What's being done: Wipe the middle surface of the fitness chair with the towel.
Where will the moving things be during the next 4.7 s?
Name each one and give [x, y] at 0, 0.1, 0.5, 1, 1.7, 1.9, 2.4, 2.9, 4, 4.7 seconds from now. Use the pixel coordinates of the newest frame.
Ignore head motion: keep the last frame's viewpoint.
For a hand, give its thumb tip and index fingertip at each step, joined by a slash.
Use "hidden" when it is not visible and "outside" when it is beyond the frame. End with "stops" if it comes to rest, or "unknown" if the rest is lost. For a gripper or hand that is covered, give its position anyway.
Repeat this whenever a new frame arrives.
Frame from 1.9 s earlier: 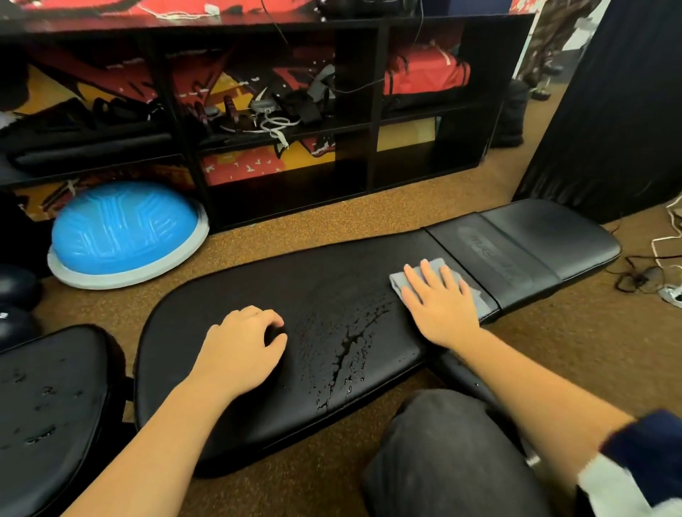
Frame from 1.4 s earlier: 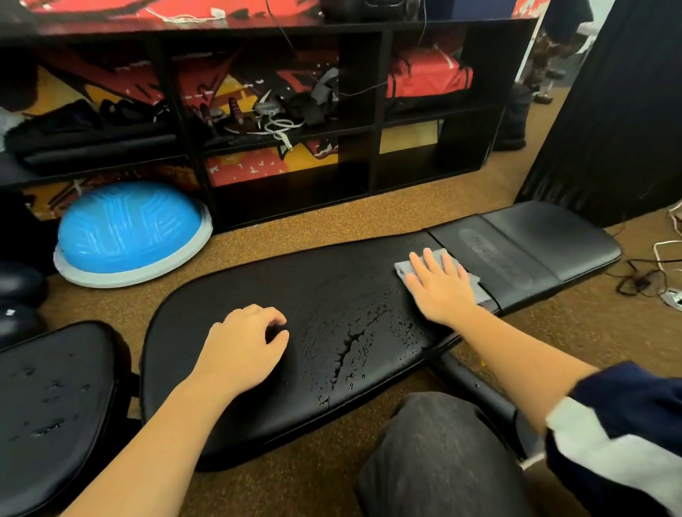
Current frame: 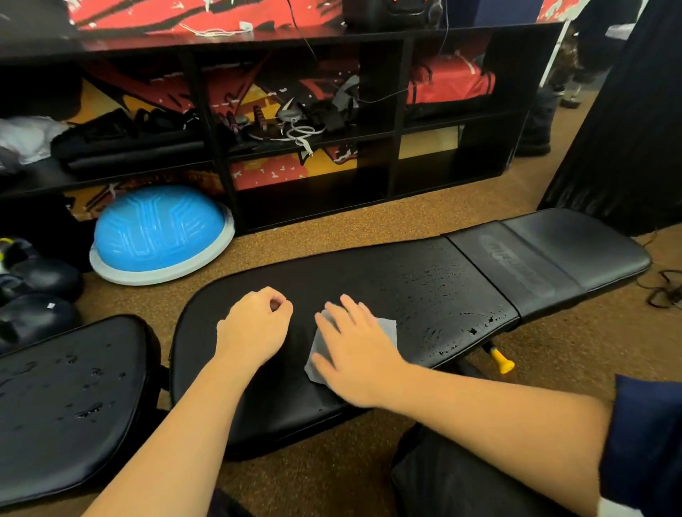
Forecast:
gray towel: [352, 349] [351, 347] [427, 282] [332, 343] [403, 279] [335, 322] [425, 328] [392, 338] [416, 276] [425, 248]
left hand: [286, 298]/[288, 298] [289, 300]/[290, 301] [281, 305]/[283, 308] [294, 303]/[297, 306] [281, 311]/[283, 316] [284, 302]/[288, 307] [281, 309]/[284, 313] [281, 312]/[282, 316] [266, 311]/[269, 315] [239, 306]/[245, 313]
right hand: [317, 355]/[321, 316] [314, 357]/[319, 317] [397, 275]/[413, 258] [296, 384]/[283, 341] [374, 283]/[372, 264] [303, 344]/[293, 319] [421, 351]/[398, 326] [373, 363]/[353, 341] [400, 295]/[387, 277] [407, 259]/[399, 245]

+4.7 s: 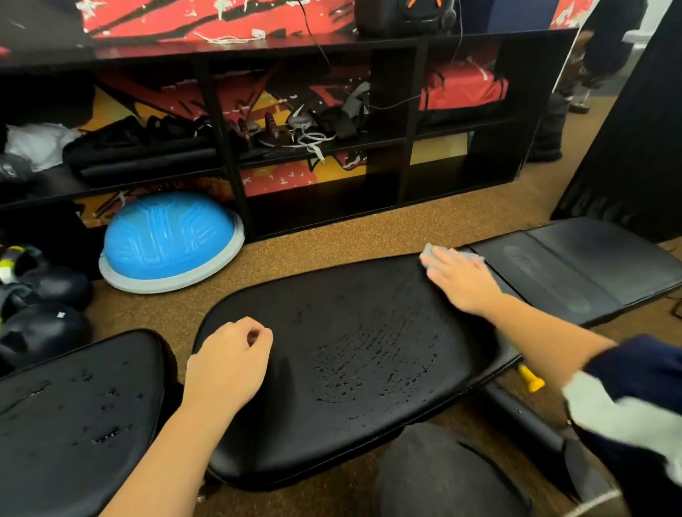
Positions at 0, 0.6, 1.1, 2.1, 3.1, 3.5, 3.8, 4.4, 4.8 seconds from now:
gray towel: [452, 260] [428, 278] [288, 307] [339, 288] [290, 338] [265, 324] [290, 305] [460, 283] [406, 316]
left hand: [263, 324]/[267, 330] [277, 310]/[280, 316] [258, 293]/[264, 296] [222, 299]/[233, 309] [272, 320]/[278, 323] [273, 290]/[282, 290] [282, 288]/[291, 274] [290, 302]/[306, 302] [254, 311]/[273, 312]
right hand: [433, 272]/[423, 257] [420, 299]/[402, 281] [249, 350]/[239, 309] [307, 309]/[301, 287] [286, 309]/[303, 287] [230, 403]/[267, 273] [272, 350]/[301, 254] [462, 294]/[457, 271] [406, 331]/[406, 304]

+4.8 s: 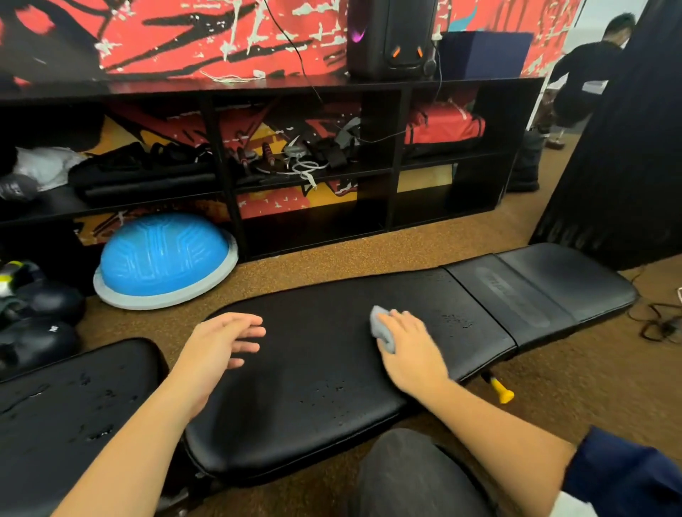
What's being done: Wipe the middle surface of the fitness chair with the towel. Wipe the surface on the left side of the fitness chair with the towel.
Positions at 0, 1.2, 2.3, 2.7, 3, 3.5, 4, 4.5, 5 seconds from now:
gray towel: [383, 327] [393, 289] [414, 271] [223, 313] [298, 292] [401, 263] [203, 345] [227, 324] [169, 434]
left hand: [244, 318]/[261, 320] [198, 304]/[217, 303] [208, 300]/[224, 300] [208, 294]/[223, 292] [191, 295]/[206, 292] [172, 294]/[188, 291] [180, 296]/[194, 293] [131, 315]/[148, 310] [129, 320]/[148, 316]
right hand: [382, 341]/[383, 317] [403, 302]/[389, 295] [429, 285]/[413, 272] [230, 318]/[227, 316] [207, 329]/[197, 318] [407, 270]/[396, 270] [202, 349]/[194, 336] [238, 338]/[216, 318] [185, 438]/[156, 421]

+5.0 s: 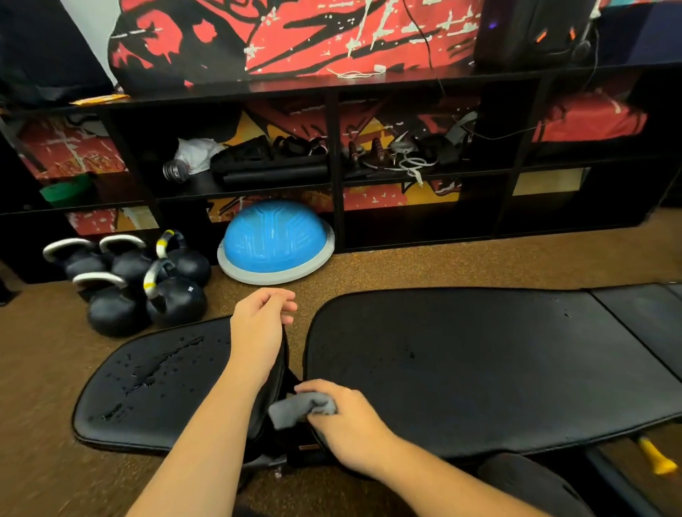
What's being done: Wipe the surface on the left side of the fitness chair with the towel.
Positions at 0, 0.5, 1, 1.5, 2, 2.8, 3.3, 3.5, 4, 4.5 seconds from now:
gray towel: [300, 408] [358, 351] [374, 331] [378, 327] [326, 365] [409, 297] [262, 406] [288, 354] [298, 388] [328, 347]
left hand: [279, 297]/[294, 296] [344, 345]/[346, 340] [370, 337]/[371, 333] [355, 325]/[355, 324] [297, 340]/[293, 350] [318, 313]/[324, 326] [267, 297]/[279, 298] [259, 295]/[270, 296] [253, 302]/[265, 304] [289, 312]/[302, 344]
right hand: [314, 416]/[291, 393] [359, 332]/[371, 327] [386, 337]/[395, 311] [361, 323]/[366, 301] [298, 362]/[305, 335] [407, 303]/[409, 289] [262, 410]/[258, 397] [289, 357]/[284, 357] [322, 413]/[307, 391] [328, 325]/[327, 325]

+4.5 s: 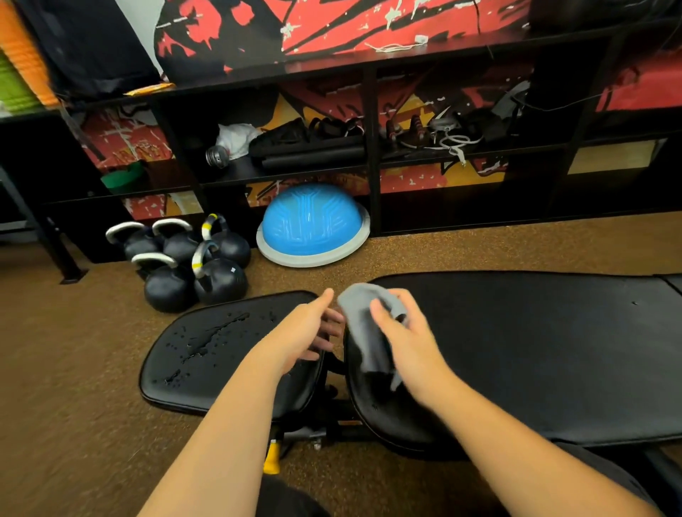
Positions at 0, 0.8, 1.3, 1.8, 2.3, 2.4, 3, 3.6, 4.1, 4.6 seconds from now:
gray towel: [372, 325] [325, 355] [395, 319] [317, 374] [360, 318] [356, 312] [346, 317] [240, 306] [177, 326] [188, 397]
left hand: [331, 291]/[344, 322] [296, 280]/[307, 283] [285, 282]/[297, 285] [287, 282]/[299, 284] [352, 275]/[360, 307] [356, 287]/[361, 302] [346, 305]/[354, 309] [225, 293]/[240, 295] [195, 329]/[187, 315] [212, 415]/[202, 384]
right hand: [372, 304]/[370, 304] [328, 345]/[325, 344] [405, 288]/[397, 293] [323, 341]/[316, 349] [373, 281]/[360, 280] [375, 283]/[359, 278] [362, 291]/[357, 286] [330, 341]/[322, 330] [321, 377]/[316, 346] [320, 373]/[321, 336]

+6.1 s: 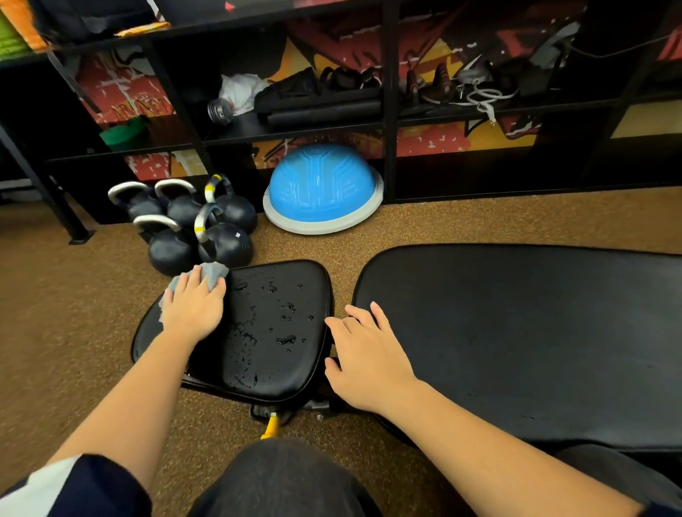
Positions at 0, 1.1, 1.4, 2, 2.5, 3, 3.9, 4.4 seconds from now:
gray towel: [196, 286] [183, 348] [178, 346] [232, 315] [290, 316] [271, 267] [285, 352] [299, 278]
left hand: [215, 283]/[207, 270] [217, 361]/[209, 336] [196, 361]/[198, 336] [251, 328]/[256, 302] [317, 339]/[326, 304] [295, 269]/[292, 265] [269, 314]/[254, 293] [325, 282]/[311, 256]
right hand: [325, 353]/[327, 312] [327, 352]/[330, 313] [327, 354]/[330, 316] [335, 346]/[336, 327] [338, 344]/[339, 331] [338, 343]/[340, 341] [336, 358]/[341, 347] [335, 356]/[340, 345]

